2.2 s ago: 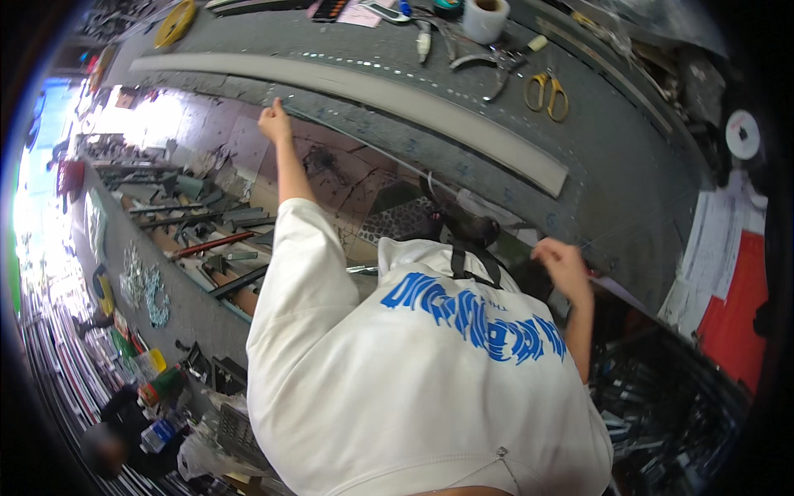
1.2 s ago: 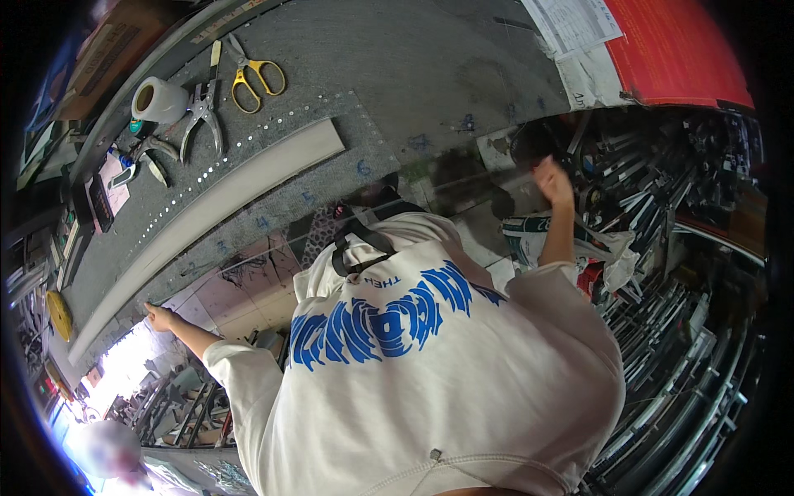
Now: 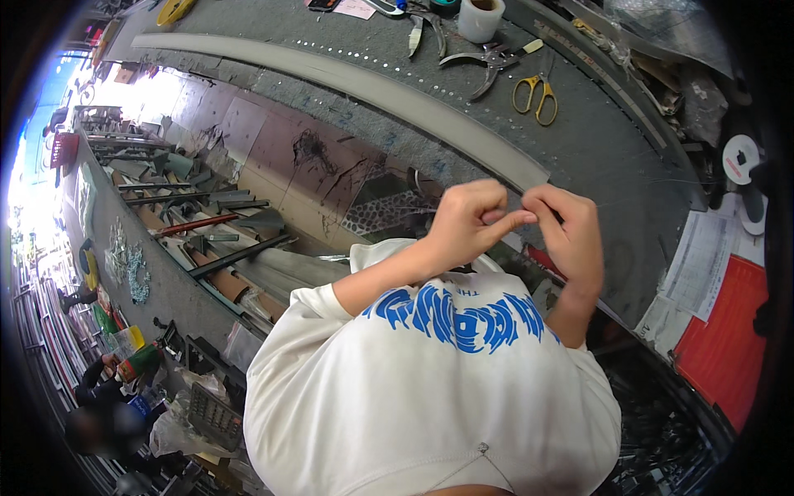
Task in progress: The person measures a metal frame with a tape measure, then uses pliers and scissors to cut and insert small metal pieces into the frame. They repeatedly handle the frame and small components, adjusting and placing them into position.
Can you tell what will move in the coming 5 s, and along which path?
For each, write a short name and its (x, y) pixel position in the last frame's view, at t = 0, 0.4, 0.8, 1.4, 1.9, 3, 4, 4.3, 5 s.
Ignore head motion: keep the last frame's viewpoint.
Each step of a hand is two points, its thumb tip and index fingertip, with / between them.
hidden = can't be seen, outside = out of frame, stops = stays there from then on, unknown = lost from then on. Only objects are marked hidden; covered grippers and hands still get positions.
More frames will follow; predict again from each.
yellow-handled scissors: (543, 81) (543, 81) (543, 81) (543, 81) (543, 81) (587, 83) (563, 181) (560, 177) (629, 192)
bundle of thin gray cord: (519, 212) (431, 180) (396, 138) (355, 141) (370, 161) (499, 155) (539, 124) (547, 132) (543, 183)
left hand: (527, 212)/(488, 217) (398, 136)/(366, 156) (314, 118)/(295, 138) (267, 90)/(262, 108) (268, 104)/(251, 109) (483, 154)/(484, 161) (531, 112)/(534, 136) (538, 119)/(522, 149) (545, 177)/(522, 199)
right hand: (534, 202)/(533, 202) (480, 205)/(476, 212) (494, 152)/(488, 148) (440, 200)/(435, 207) (445, 191)/(443, 193) (573, 101)/(572, 114) (604, 206)/(531, 219) (614, 193)/(542, 226) (663, 211)/(617, 224)

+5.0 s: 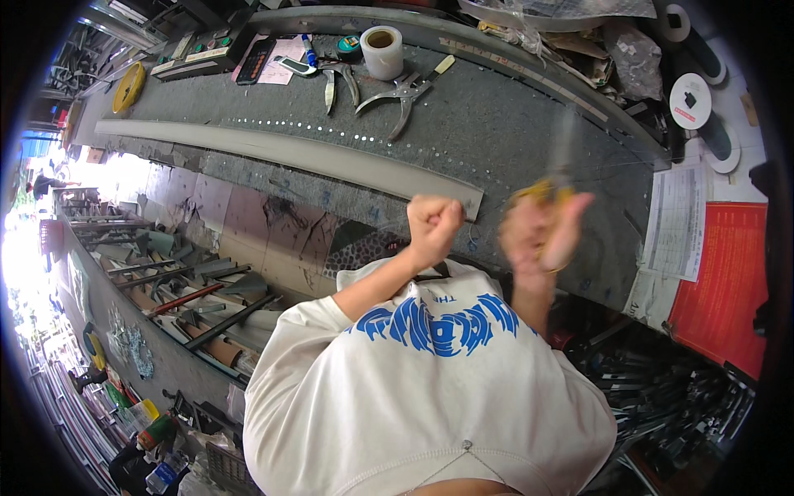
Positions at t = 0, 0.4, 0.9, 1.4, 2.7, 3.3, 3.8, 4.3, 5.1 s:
yellow-handled scissors: (555, 188) (487, 109) (481, 112) stops
bundle of thin gray cord: (460, 208) (460, 204) (460, 206) (479, 205) (394, 192) (259, 301) (261, 282) (315, 277) (403, 269)
left hand: (458, 202)/(445, 228) (452, 192)/(441, 214) (441, 174)/(429, 207) (431, 157)/(421, 187) (234, 235)/(260, 260) (118, 308)/(140, 321) (125, 273)/(135, 281) (264, 460)/(252, 459) outside
right hand: (599, 195)/(545, 227) (472, 113)/(480, 140) (463, 232)/(460, 223) (534, 228)/(533, 218) (530, 149)/(534, 153) (421, 255)/(419, 256) (588, 220)/(592, 215) (378, 261)/(375, 275) (415, 264)/(404, 275)

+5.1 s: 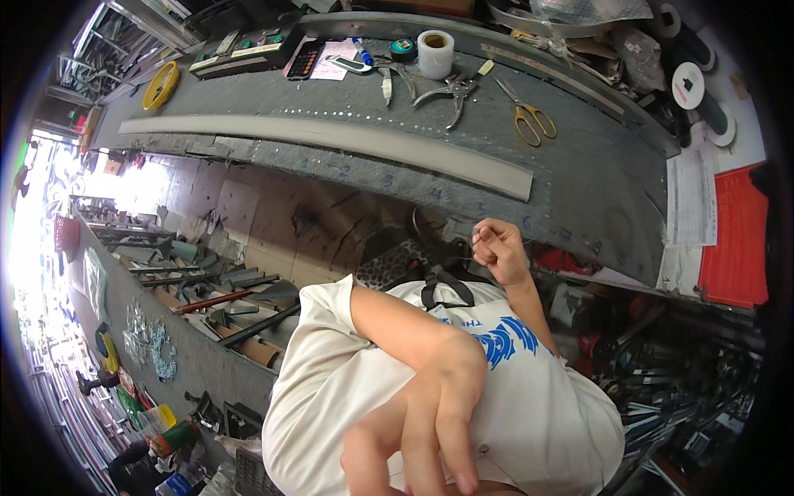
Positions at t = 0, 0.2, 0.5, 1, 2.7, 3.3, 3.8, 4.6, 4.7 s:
bundle of thin gray cord: (476, 236) (476, 234) (503, 204) (448, 144) (451, 219) (332, 250) (405, 241) (464, 222) (473, 215)
left hand: outside (455, 451)/(445, 469) (506, 209)/(505, 209) (217, 156)/(221, 168) (424, 210)/(428, 224) (126, 249)/(130, 261) (125, 306)/(127, 300) (456, 221)/(455, 230) (456, 211)/(455, 227)
right hand: (488, 229)/(477, 243) (489, 227)/(477, 241) (508, 204)/(497, 215) (645, 190)/(641, 190) (469, 223)/(468, 231) (496, 252)/(494, 254) (647, 197)/(645, 198) (467, 221)/(464, 230) (489, 208)/(485, 215)

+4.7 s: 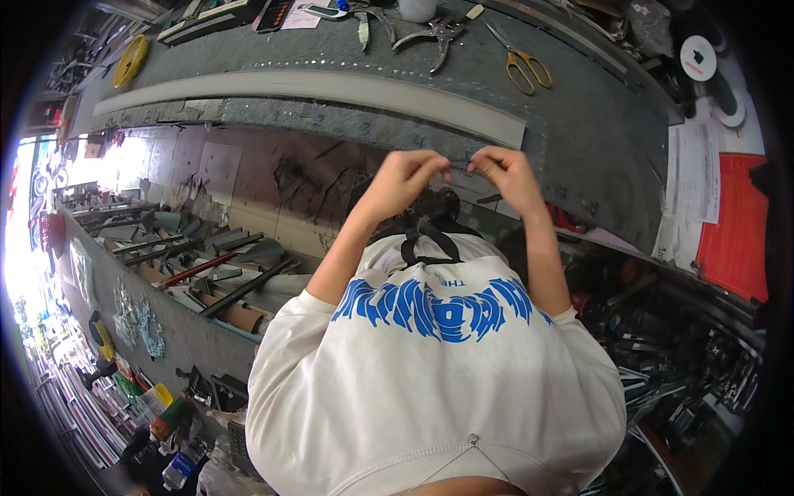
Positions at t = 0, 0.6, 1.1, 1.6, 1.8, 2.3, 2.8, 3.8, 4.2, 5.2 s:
bundle of thin gray cord: (458, 165) (286, 200) (399, 182) (430, 191) (414, 187) (506, 144) (509, 114) (494, 124) (493, 118) (523, 99)
left hand: (439, 160)/(438, 178) (118, 246)/(134, 267) (107, 309)/(114, 321) (109, 318)/(109, 318) (128, 282)/(129, 277) (410, 153)/(414, 132) (499, 125)/(496, 131) (503, 101)/(499, 108) (507, 88)/(504, 93) (535, 60)/(530, 64)
right hand: (476, 157)/(472, 165) (478, 185)/(476, 187) (597, 137)/(596, 144) (655, 141)/(649, 138) (614, 158)/(605, 158) (514, 148)/(511, 150) (527, 97)/(522, 102) (505, 67)/(522, 62) (503, 124)/(496, 120) (510, 108)/(510, 94)

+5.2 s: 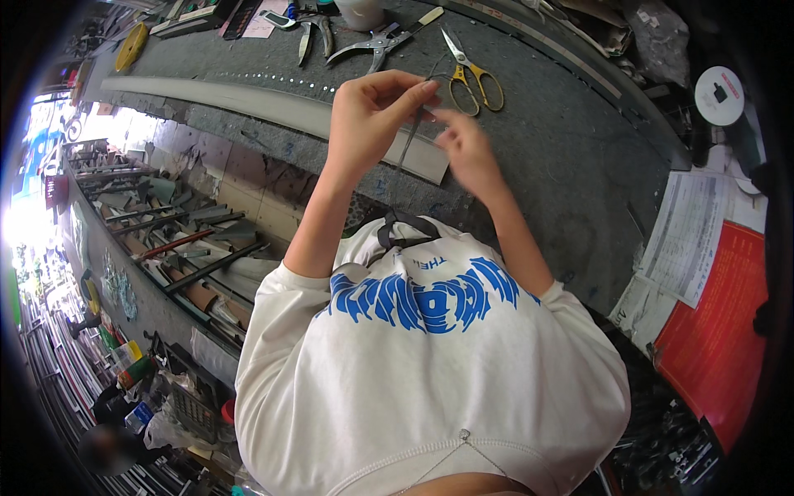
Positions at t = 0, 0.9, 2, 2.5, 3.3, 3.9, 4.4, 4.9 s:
yellow-handled scissors: (464, 64) (445, 159) (464, 129) (467, 128) (471, 122) (480, 95) stops
bundle of thin gray cord: (411, 136) (394, 130) (416, 137) (423, 139) (386, 144) (284, 167) (129, 219) (111, 221)
left hand: (431, 85)/(434, 89) (400, 86)/(402, 87) (430, 115)/(428, 118) (437, 127)/(432, 132) (387, 129)/(388, 137) (243, 157)/(253, 162) (85, 320)/(85, 315) (88, 299)/(88, 297)
right hand: (440, 133)/(444, 117) (492, 205)/(439, 199) (498, 170)/(468, 198) (531, 169)/(463, 199) (464, 135)/(494, 143) (307, 179)/(302, 181) (278, 57)/(280, 67) (195, 28)/(196, 37)

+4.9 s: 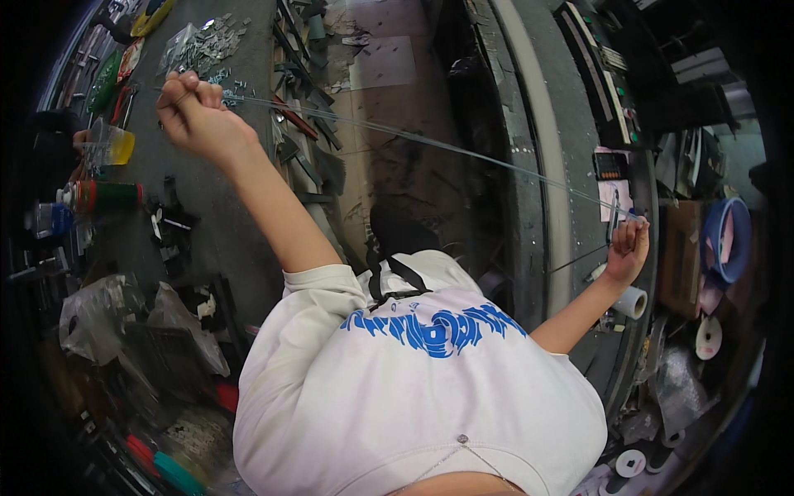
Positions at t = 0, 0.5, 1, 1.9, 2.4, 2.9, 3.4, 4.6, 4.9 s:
bundle of thin gray cord: (428, 141) outside (497, 9) outside (487, 3) (497, 20) (496, 19) outside outside
smartphone in dark case: (610, 166) (610, 166) (610, 166) (601, 195) (605, 189) (611, 193) (625, 135) outside outside
left hand: (172, 79)/(176, 77) outside (486, 2)/(479, 2) outside outside (496, 15)/(491, 14) (491, 10)/(485, 9) outside outside
right hand: (649, 227)/(640, 226) (680, 133)/(668, 145) (501, 13)/(493, 17) (586, 183)/(598, 213) (593, 178)/(605, 208) (616, 190)/(607, 196) (627, 149)/(629, 130) outside outside

